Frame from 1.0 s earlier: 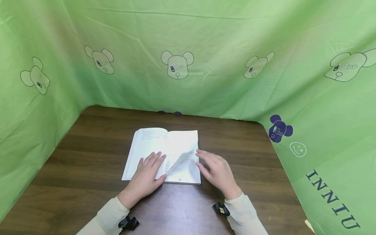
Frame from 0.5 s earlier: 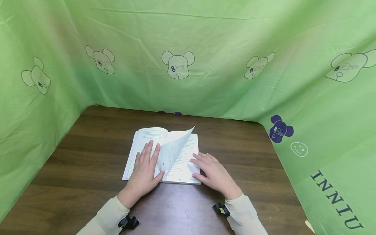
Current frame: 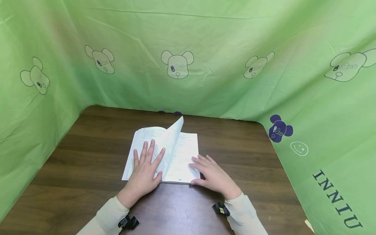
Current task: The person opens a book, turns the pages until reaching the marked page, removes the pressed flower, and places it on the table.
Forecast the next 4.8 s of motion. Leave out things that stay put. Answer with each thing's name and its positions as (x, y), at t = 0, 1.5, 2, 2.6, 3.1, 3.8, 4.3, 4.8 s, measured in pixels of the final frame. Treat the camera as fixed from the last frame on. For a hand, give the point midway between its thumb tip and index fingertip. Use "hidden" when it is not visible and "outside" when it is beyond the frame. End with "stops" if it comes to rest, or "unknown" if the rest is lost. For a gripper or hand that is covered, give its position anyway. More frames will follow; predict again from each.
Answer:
left hand: (172, 161) (174, 167) (175, 168) (179, 174) (179, 175) (178, 173) (173, 160) (172, 160)
right hand: (200, 174) (201, 177) (203, 177) (203, 173) (202, 170) (204, 163) (205, 160) (201, 165)

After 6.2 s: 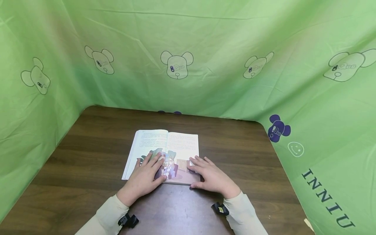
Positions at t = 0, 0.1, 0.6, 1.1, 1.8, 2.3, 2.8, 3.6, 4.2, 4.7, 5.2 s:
left hand: (175, 167) (175, 167) (178, 171) (179, 173) (180, 173) (178, 170) (171, 158) (172, 162) (172, 166) (175, 168) (179, 174)
right hand: (199, 176) (199, 176) (202, 178) (204, 176) (203, 166) (205, 156) (200, 168) (199, 176) (200, 176) (202, 177) (201, 170)

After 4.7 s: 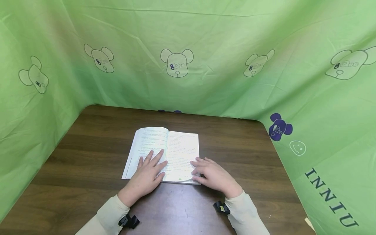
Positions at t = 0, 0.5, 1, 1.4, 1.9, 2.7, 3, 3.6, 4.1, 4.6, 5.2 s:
left hand: (176, 168) (180, 174) (179, 172) (175, 162) (172, 160) (170, 161) (171, 163) (174, 165) unknown
right hand: (203, 177) (203, 170) (204, 167) (204, 157) (201, 164) (201, 168) (201, 169) (198, 166) stops

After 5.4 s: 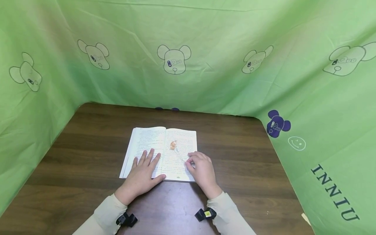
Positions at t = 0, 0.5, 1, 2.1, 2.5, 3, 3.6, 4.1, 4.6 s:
pressed orange flower: (177, 150) (178, 147) (194, 135) (210, 140) (209, 142) stops
right hand: (197, 163) (201, 160) (213, 150) (228, 151) (228, 154) (227, 155) (226, 155) (226, 153) (229, 146)

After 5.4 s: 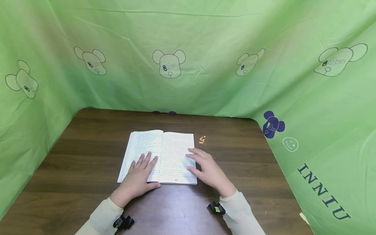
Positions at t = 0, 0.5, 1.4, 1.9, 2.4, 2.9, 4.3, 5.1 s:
paperback book with colorful cover: (159, 157) (159, 157) (159, 156) (159, 156) (160, 156) (161, 155) (164, 154) (170, 152)
left hand: (168, 171) (166, 171) (164, 169) (163, 168) (162, 169) (157, 166) (165, 168) (174, 169)
right hand: (197, 162) (195, 168) stops

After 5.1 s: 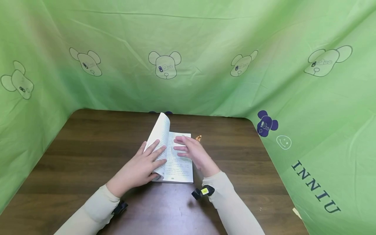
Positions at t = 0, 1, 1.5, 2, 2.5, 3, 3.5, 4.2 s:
paperback book with colorful cover: (167, 152) (175, 153) (174, 154) (175, 154) (175, 154) stops
left hand: (172, 168) (186, 164) (184, 165) (180, 162) (185, 168) (186, 171) (187, 173) (189, 176)
right hand: (188, 138) (189, 137) (188, 139) (192, 142) (194, 143) (196, 145) (200, 147) (204, 151)

